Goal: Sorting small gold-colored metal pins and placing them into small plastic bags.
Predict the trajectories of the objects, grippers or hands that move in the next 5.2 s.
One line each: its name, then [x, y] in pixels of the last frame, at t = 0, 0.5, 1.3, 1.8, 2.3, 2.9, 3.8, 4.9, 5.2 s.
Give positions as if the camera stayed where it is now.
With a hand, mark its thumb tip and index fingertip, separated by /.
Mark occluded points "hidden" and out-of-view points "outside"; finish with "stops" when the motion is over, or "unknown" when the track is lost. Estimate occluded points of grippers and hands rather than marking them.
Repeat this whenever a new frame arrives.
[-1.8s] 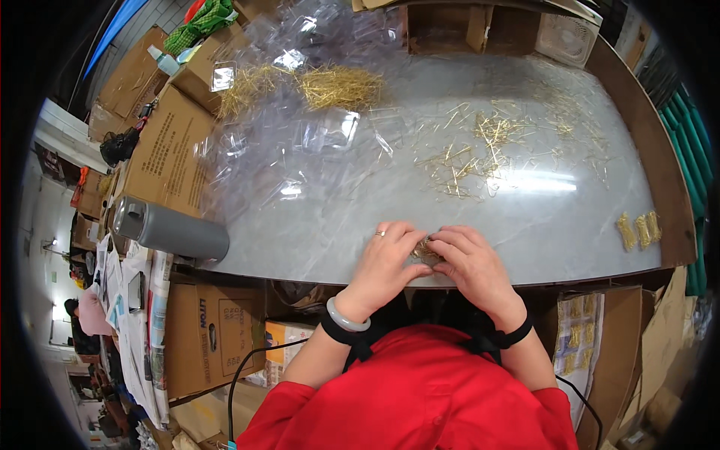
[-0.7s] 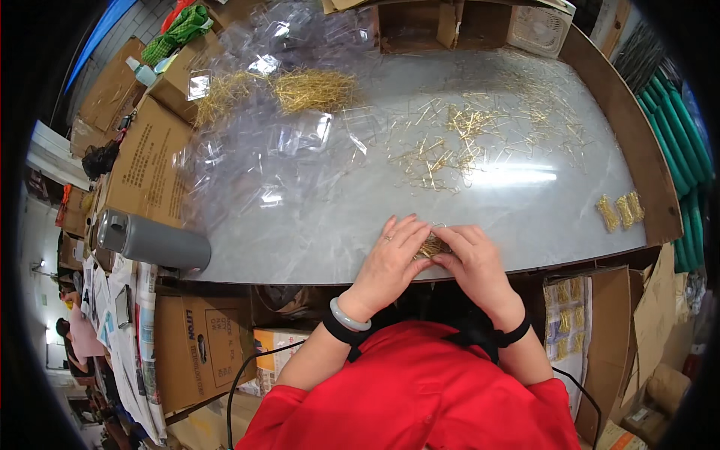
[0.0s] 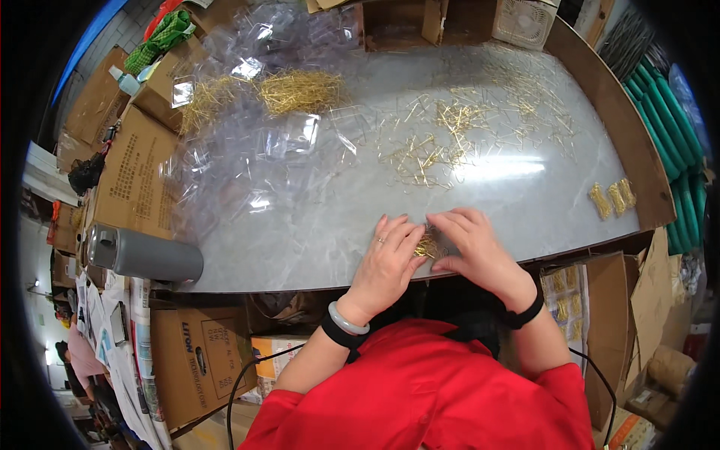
bunch of gold pins: [425, 245] [423, 238] [400, 244] [400, 242] [403, 241] [404, 241] [405, 238] [407, 244] [430, 245]
left hand: [420, 258]/[422, 226] [411, 254]/[413, 212] [380, 268]/[374, 266] [371, 278]/[358, 254] [412, 277]/[382, 239] [420, 286]/[389, 242] [414, 296]/[392, 248] [420, 291]/[388, 233] [425, 275]/[416, 219]
right hand: [438, 263]/[431, 217] [421, 249]/[424, 207] [420, 251]/[414, 231] [421, 249]/[415, 230] [425, 247]/[416, 229] [431, 246]/[416, 228] [416, 260]/[414, 228] [418, 258]/[412, 230] [433, 267]/[434, 222]

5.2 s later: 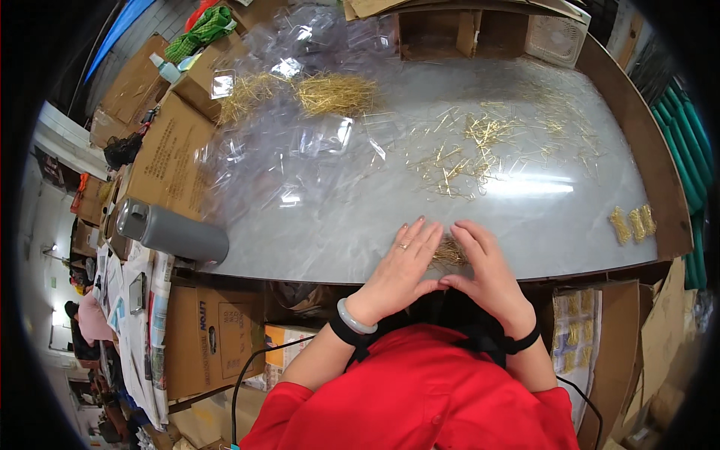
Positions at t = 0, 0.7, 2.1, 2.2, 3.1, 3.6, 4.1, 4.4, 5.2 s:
bunch of gold pins: [448, 253] [443, 251] [431, 249] [431, 248] [430, 251] [432, 251] [428, 263] [416, 307] [436, 258]
clear plastic blister tray: hidden hidden hidden hidden hidden [425, 321] [420, 301] [416, 308] [438, 257]
left hand: [440, 282]/[438, 227] [431, 264]/[436, 224] [375, 150]/[394, 171] [375, 149]/[396, 169] [357, 123]/[353, 121] [400, 325]/[405, 304] [415, 302]/[424, 283] [412, 315]/[422, 288] [433, 278]/[424, 235]
right hand: [448, 274]/[454, 231] [449, 266]/[447, 234] [449, 257]/[442, 238] [449, 257]/[442, 238] [448, 259]/[442, 239] [451, 259]/[442, 240] [447, 273]/[438, 252] [437, 316]/[424, 298] [449, 269]/[453, 238]

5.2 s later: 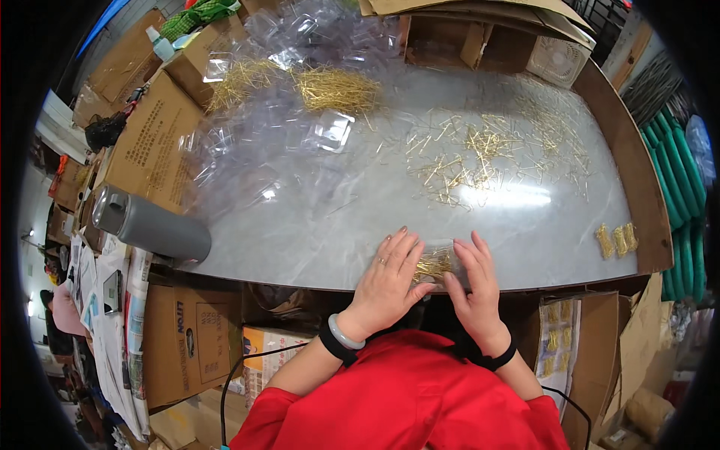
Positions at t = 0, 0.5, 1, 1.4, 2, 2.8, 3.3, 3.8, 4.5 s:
bunch of gold pins: [432, 265] [436, 258] [428, 262] [417, 265] [416, 261] [353, 233] [360, 227] stops
clear plastic blister tray: [434, 264] [436, 257] [429, 260] [418, 265] [417, 260] [353, 233] [359, 227] stops
bunch of gold pins: [446, 175] [446, 175] [446, 175] [446, 175] [451, 181] [466, 223] [466, 218] [469, 213] [451, 227]
left hand: [428, 285]/[421, 241] [429, 287]/[427, 246] [428, 284]/[424, 244] [436, 285]/[431, 244] [435, 285]/[430, 247] [405, 266]/[401, 230] [446, 282]/[441, 239] [448, 298]/[438, 237] [443, 297]/[434, 237]
right hand: [445, 276]/[451, 247] [457, 267]/[449, 241] [444, 289]/[445, 254] [440, 265]/[436, 219] [423, 184]/[420, 152] [477, 211]/[472, 182] [474, 218]/[478, 180] [458, 226]/[474, 193] [447, 248]/[452, 221]

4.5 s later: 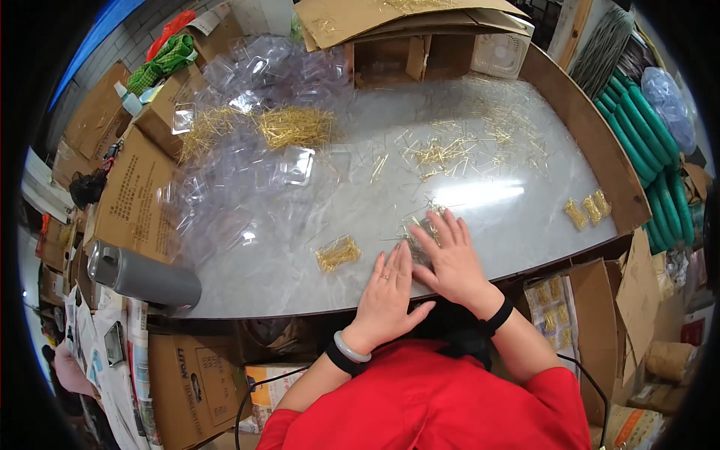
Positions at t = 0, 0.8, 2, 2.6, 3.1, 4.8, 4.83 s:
bunch of gold pins: [421, 236] [411, 248] [425, 256] [415, 257] [413, 259] [434, 264] [434, 264]
left hand: [427, 303]/[406, 248] [400, 286]/[376, 238] [421, 274]/[422, 241] [406, 287]/[402, 241] [393, 277]/[383, 242] [430, 287]/[428, 250] [430, 285]/[427, 249]
right hand: [422, 256]/[421, 230] [419, 270]/[414, 235] [441, 270]/[439, 251] [427, 274]/[428, 238] [427, 278]/[422, 242] [444, 275]/[441, 248] [443, 276]/[440, 248]

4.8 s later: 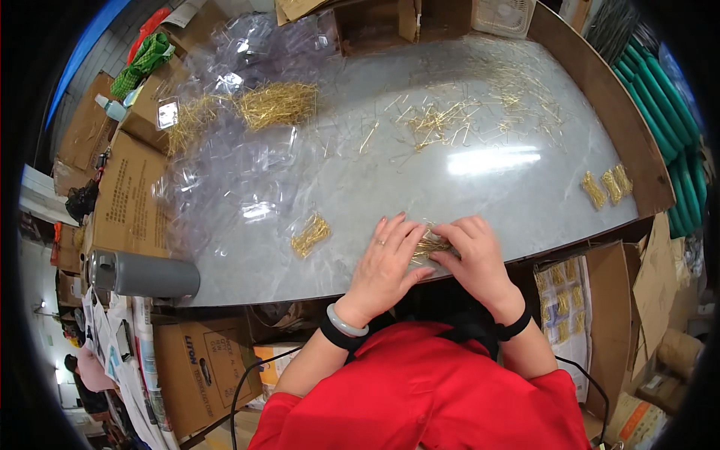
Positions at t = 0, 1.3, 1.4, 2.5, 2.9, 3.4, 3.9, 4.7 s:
bunch of gold pins: [430, 244] [422, 245] [419, 247] [405, 251] [411, 239] [426, 245] [424, 244] [422, 242]
left hand: [426, 267]/[422, 228] [416, 259]/[416, 221] [415, 260]/[411, 216] [395, 256]/[399, 243] [405, 264]/[396, 225] [421, 261]/[420, 224] [417, 258]/[414, 226] [408, 253]/[410, 228]
right hand: [440, 257]/[436, 227] [439, 262]/[430, 216] [426, 268]/[419, 222] [416, 264]/[409, 230] [423, 260]/[417, 231] [430, 265]/[433, 218] [448, 242]/[422, 215] [427, 281]/[414, 266]

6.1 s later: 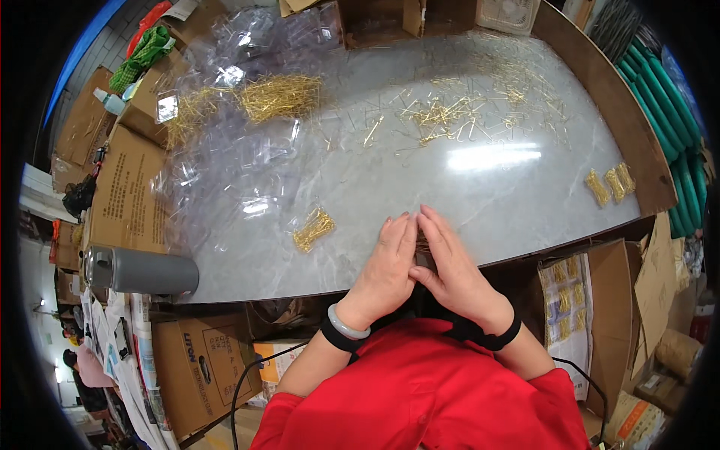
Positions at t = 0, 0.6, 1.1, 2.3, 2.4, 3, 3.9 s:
bunch of gold pins: [422, 245] [414, 239] [404, 243] [418, 240] [419, 237] [410, 240] [397, 244]
left hand: [414, 260]/[415, 216] [401, 260]/[401, 203] [410, 292]/[383, 256] [404, 259]/[408, 220] [400, 258]/[403, 220] [392, 246]/[377, 205] [400, 268]/[382, 227]
right hand: [418, 268]/[427, 214] [426, 254]/[417, 224] [417, 259]/[413, 223] [446, 255]/[448, 241] [442, 253]/[443, 240] [387, 254]/[395, 217] [418, 255]/[414, 236]

